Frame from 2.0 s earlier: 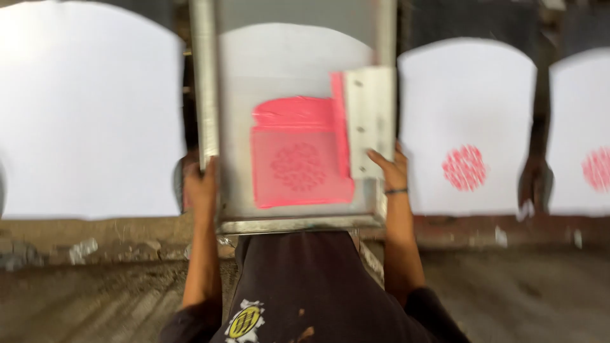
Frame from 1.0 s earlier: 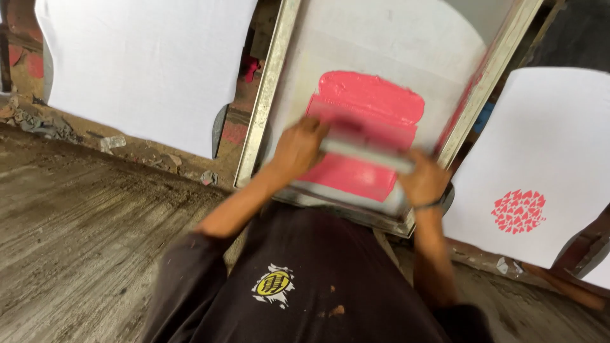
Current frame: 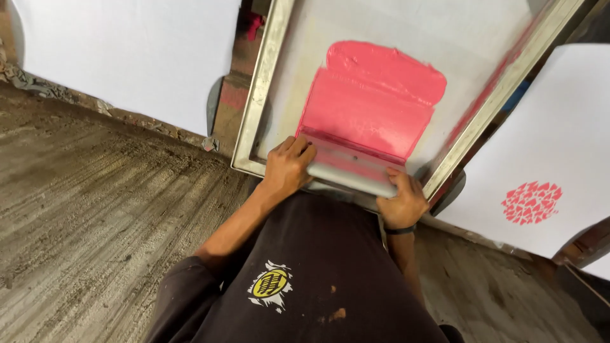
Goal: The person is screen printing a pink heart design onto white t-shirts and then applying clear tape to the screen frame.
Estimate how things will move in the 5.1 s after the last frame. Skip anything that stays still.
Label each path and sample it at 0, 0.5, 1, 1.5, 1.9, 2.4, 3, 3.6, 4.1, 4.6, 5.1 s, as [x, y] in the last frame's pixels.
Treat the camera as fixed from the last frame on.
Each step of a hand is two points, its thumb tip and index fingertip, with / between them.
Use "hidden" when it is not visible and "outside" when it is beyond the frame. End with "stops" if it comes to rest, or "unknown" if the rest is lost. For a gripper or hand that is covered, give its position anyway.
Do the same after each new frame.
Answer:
metal screen printing frame with pink ink: [393, 59] [393, 59] [393, 59] [393, 59] [371, 93] [335, 69] [322, 45] [312, 35] [318, 22] stops
metal squeegee with pink blade: [351, 170] [384, 110] [360, 160] [348, 191] [427, 130] [421, 109] [390, 80] [416, 86] [335, 115] [353, 70] [326, 149]
left hand: [309, 157]/[309, 159] [339, 97]/[332, 89] [315, 145]/[315, 148] [309, 180]/[306, 178] [264, 107]/[245, 103] [207, 77]/[206, 88] [203, 61]/[198, 77] [246, 66]/[210, 33] [290, 104]/[286, 103] [307, 78]/[302, 59] [281, 138]/[279, 128]
right hand: [390, 179]/[387, 179] [414, 120]/[426, 120] [397, 166]/[398, 169] [382, 198]/[386, 198] [420, 167]/[438, 156] [392, 147]/[415, 138] [377, 124]/[394, 121] [401, 124]/[424, 113] [369, 127]/[375, 126] [385, 100]/[399, 87] [360, 159]/[366, 154]

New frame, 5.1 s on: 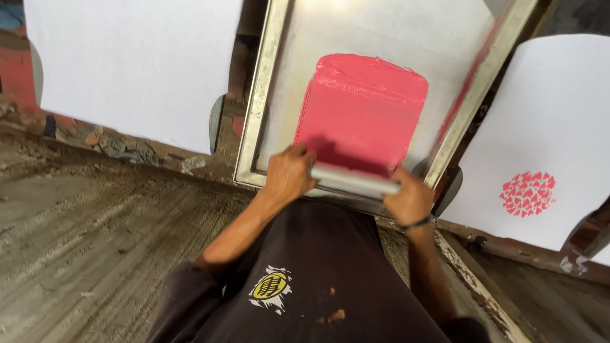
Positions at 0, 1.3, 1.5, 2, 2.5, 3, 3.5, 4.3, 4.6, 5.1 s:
metal screen printing frame with pink ink: [374, 67] [374, 67] [374, 67] [374, 67] [353, 106] [355, 93] [311, 55] [323, 75] [310, 81] [315, 85]
metal squeegee with pink blade: [353, 177] [363, 140] [357, 158] [345, 197] [407, 129] [423, 129] [376, 98] [385, 95] [396, 104] [398, 105]
left hand: [311, 170]/[309, 161] [323, 136]/[315, 130] [316, 152]/[311, 148] [305, 185]/[303, 187] [258, 121]/[241, 120] [240, 108]/[233, 113] [190, 91]/[185, 101] [206, 85]/[193, 85] [208, 91]/[187, 91] [208, 89]/[200, 92]
right hand: [383, 185]/[390, 179] [393, 146]/[403, 149] [389, 166]/[395, 166] [379, 200]/[381, 199] [411, 163]/[426, 155] [405, 166]/[435, 153] [367, 140]/[386, 132] [377, 134]/[397, 126] [385, 133]/[399, 126] [387, 134]/[409, 124]

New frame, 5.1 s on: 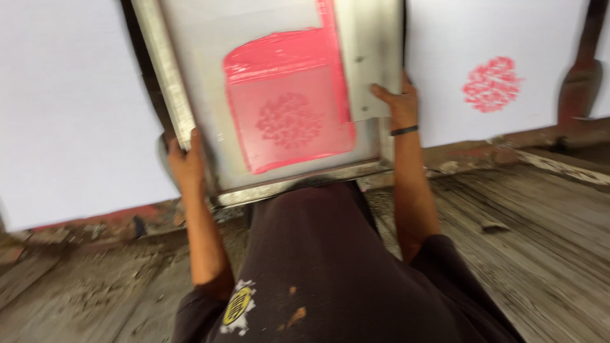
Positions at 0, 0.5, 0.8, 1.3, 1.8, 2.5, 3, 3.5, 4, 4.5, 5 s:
metal screen printing frame with pink ink: [278, 76] [271, 58] [268, 62] [268, 61] [270, 73] [272, 73] [272, 84] [277, 91] stops
metal squeegee with pink blade: [365, 55] [349, 48] [349, 48] [348, 49] [355, 52] [359, 52] [371, 52] [378, 52] [362, 53] [294, 99] [287, 76]
left hand: [193, 130]/[188, 136] [184, 134]/[176, 159] [184, 134]/[176, 159] [184, 134]/[176, 159] [188, 137]/[188, 147] [189, 135]/[189, 144] [196, 133]/[192, 139] [243, 185]/[177, 151] [230, 159]/[166, 140] [251, 110]/[254, 110] [240, 87]/[246, 91]
right hand: [368, 87]/[384, 67] [365, 86]/[381, 63] [366, 86]/[380, 63] [365, 86]/[377, 65] [363, 84]/[372, 73] [364, 83]/[376, 70] [372, 86]/[385, 71] [377, 86]/[386, 77] [366, 101]/[385, 76] [330, 91]/[335, 95] [327, 73]/[335, 74]

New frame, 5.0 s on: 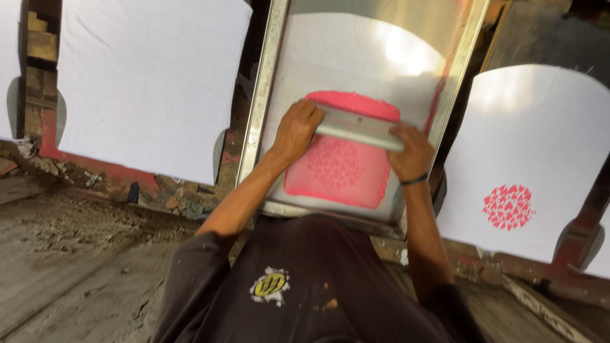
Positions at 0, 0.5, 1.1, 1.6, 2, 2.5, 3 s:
metal screen printing frame with pink ink: [355, 100] [355, 100] [355, 100] [355, 100] [355, 100] [355, 100] [362, 114]
metal squeegee with pink blade: [356, 129] [336, 214] [353, 199] [523, 195] [481, 164] [463, 167] [477, 156]
left hand: [317, 121]/[319, 126] [293, 210]/[300, 206] [317, 205]/[321, 191] [266, 206]/[250, 189] [277, 195]/[262, 182] [242, 188]/[228, 179] [253, 163]/[235, 160]
right hand: [388, 140]/[394, 144] [368, 221]/[368, 226] [379, 208]/[391, 216] [495, 221]/[483, 203] [469, 192]/[464, 176] [466, 181]/[459, 165] [462, 183]/[450, 176]

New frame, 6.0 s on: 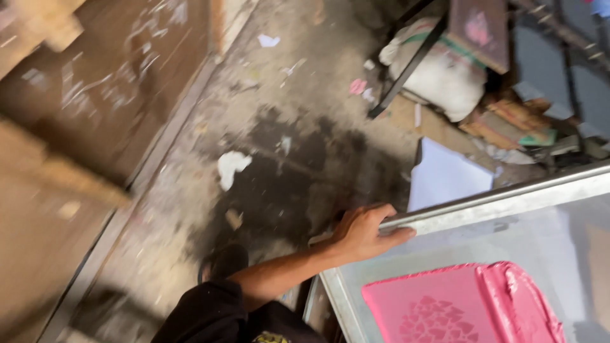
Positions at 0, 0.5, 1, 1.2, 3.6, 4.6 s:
metal screen printing frame with pink ink: [496, 276] [533, 144] [608, 134] outside outside outside
left hand: [409, 233]/[391, 225] [481, 112]/[467, 119] [574, 103]/[555, 109] [601, 127]/[581, 133] outside outside

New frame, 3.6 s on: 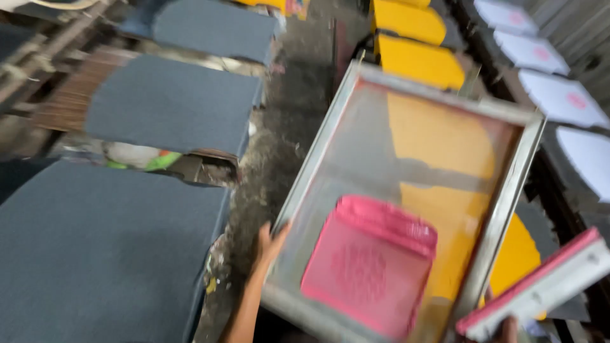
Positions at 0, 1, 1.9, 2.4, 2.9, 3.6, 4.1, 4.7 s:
metal screen printing frame with pink ink: [400, 210] outside outside outside outside outside stops
metal squeegee with pink blade: hidden [415, 0] outside [444, 2] [432, 8] outside outside outside
left hand: [291, 221]/[282, 229] outside unknown

